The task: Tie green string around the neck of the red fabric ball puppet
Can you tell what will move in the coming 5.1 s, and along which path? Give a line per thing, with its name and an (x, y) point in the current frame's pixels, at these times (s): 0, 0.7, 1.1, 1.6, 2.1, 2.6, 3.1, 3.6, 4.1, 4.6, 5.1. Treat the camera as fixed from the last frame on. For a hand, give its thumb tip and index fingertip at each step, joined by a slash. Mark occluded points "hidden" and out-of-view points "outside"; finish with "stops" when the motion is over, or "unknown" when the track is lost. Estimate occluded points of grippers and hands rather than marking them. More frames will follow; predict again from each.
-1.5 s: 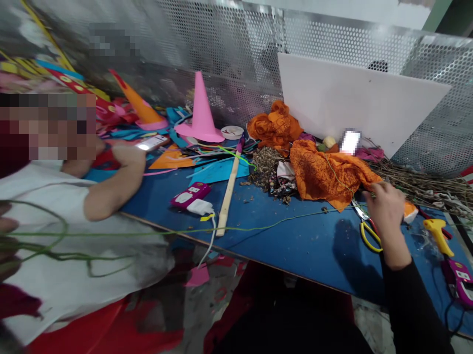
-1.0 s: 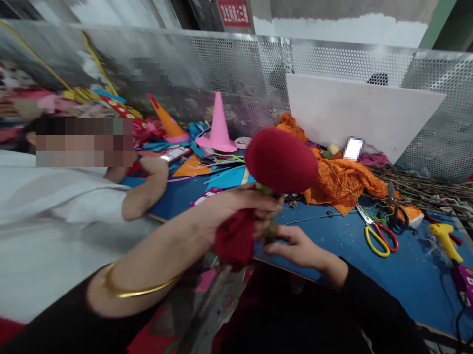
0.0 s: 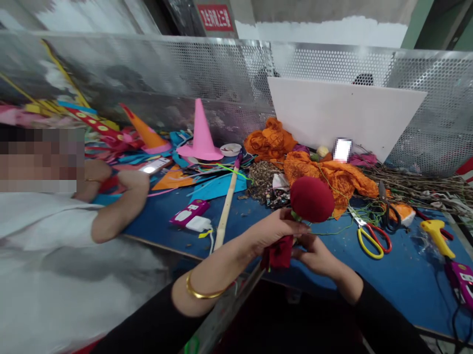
red fabric ball puppet on a stick: (310, 201) (302, 219) (307, 227) (308, 235) (304, 240) (316, 241) (313, 241) (315, 244) (316, 246) (315, 242) (307, 235)
green string: (325, 233) (305, 242) (306, 255) (303, 260) (306, 267) (308, 261) (305, 261) (303, 261) (308, 268) (305, 259) (305, 259)
left hand: (312, 233)/(306, 227) (296, 251)/(297, 242) (298, 253)/(301, 242) (292, 256)/(293, 250) (289, 260)/(290, 257) (303, 269)/(307, 254) (311, 271)/(309, 264) (308, 285)/(313, 280) (301, 263)/(307, 279) (308, 270)/(311, 260) (301, 261)/(304, 251)
right hand: (289, 251)/(285, 247) (330, 231)/(328, 257) (314, 250)/(312, 276) (304, 265)/(303, 295) (314, 277)/(308, 301) (312, 258)/(317, 260) (313, 260)/(314, 253) (317, 263)/(317, 259) (318, 266)/(318, 256) (316, 260)/(320, 256) (307, 268)/(314, 277)

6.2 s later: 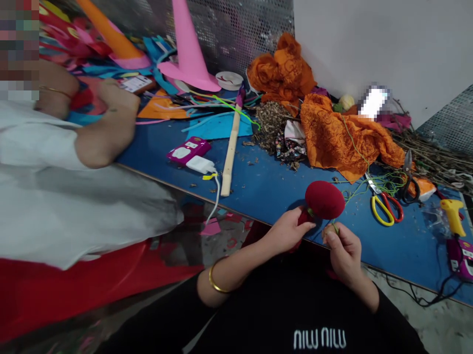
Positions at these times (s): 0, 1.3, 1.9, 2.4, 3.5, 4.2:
red fabric ball puppet on a stick: (324, 201) (331, 219) (316, 199) (315, 199) (339, 173) (354, 166)
green string: (333, 226) (309, 229) (308, 217) (319, 225) (326, 200) (349, 177)
left hand: (314, 223)/(316, 214) (307, 238)/(310, 226) (309, 223)/(313, 211) (303, 221)/(304, 216) (309, 187)/(308, 181) (326, 171)/(330, 170)
right hand: (328, 232)/(324, 246) (313, 207)/(313, 210) (319, 229)/(316, 247) (314, 236)/(315, 254) (318, 197)/(319, 205) (340, 185)/(342, 196)

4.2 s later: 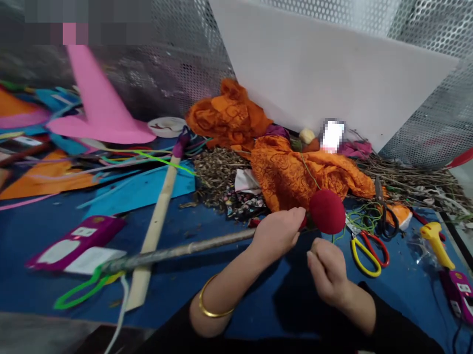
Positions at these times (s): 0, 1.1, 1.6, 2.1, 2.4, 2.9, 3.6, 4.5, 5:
red fabric ball puppet on a stick: (327, 211) (347, 269) (348, 261) (341, 236) (347, 221) (349, 205) (345, 214) (342, 223) (349, 254)
green string: (319, 238) (330, 238) (327, 238) (324, 242) (323, 244) (326, 243) (326, 243) (336, 243) (348, 237)
left hand: (294, 226)/(300, 222) (310, 255)/(313, 258) (310, 253)/(320, 246) (300, 236)/(309, 231) (308, 226)/(314, 220) (316, 220)/(311, 220) (314, 227)/(315, 229) (317, 237)/(318, 236) (322, 241)/(322, 244)
right hand: (309, 255)/(314, 271) (334, 226)/(328, 231) (338, 228)/(330, 227) unknown

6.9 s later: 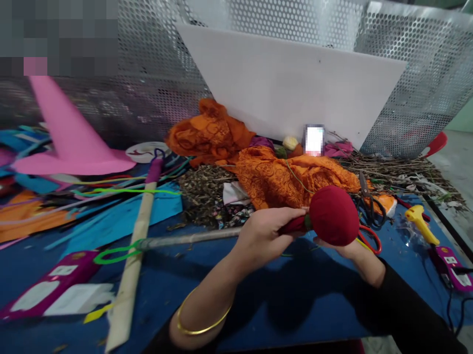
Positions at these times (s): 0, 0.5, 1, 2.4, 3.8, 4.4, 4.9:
red fabric ball puppet on a stick: (333, 215) (330, 207) (335, 207) (343, 239) (328, 209) (326, 207) (330, 206)
green string: (308, 222) (309, 219) (321, 232) (337, 221) hidden (311, 232) (321, 234)
left hand: (299, 227)/(309, 215) (296, 223)/(307, 208) (304, 223)/(309, 217) (320, 236)/(330, 233) (297, 222)/(305, 208) (300, 223)/(306, 210) (307, 222)/(312, 213)
right hand: (313, 238)/(310, 224) (306, 270)/(297, 271) (329, 227)/(325, 246) (336, 203)/(329, 206) unknown

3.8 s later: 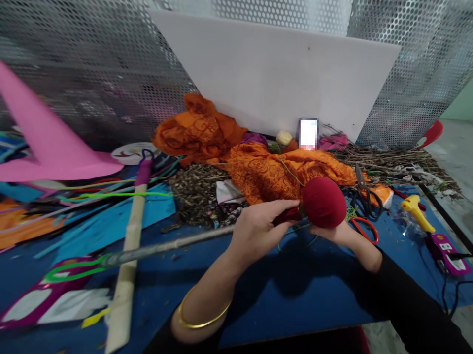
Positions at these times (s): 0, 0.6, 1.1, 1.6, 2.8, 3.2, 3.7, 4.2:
red fabric ball puppet on a stick: (324, 203) (322, 201) (327, 200) (322, 198) (329, 227) (331, 215) (325, 211) (324, 202)
green string: hidden (306, 227) (316, 228) (311, 233) (326, 224) (330, 226) (333, 188) (308, 231)
left hand: (292, 217)/(300, 203) (296, 218)/(302, 205) (303, 217)/(308, 208) (306, 220)/(306, 210) (315, 227)/(321, 218) (310, 223)/(315, 217) (298, 223)/(306, 209) (296, 220)/(300, 205)

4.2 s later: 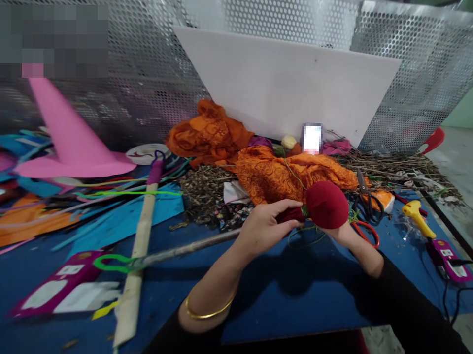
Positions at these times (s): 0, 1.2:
green string: (310, 232) (320, 228)
right hand: (314, 220)/(312, 203) (325, 218)/(323, 235)

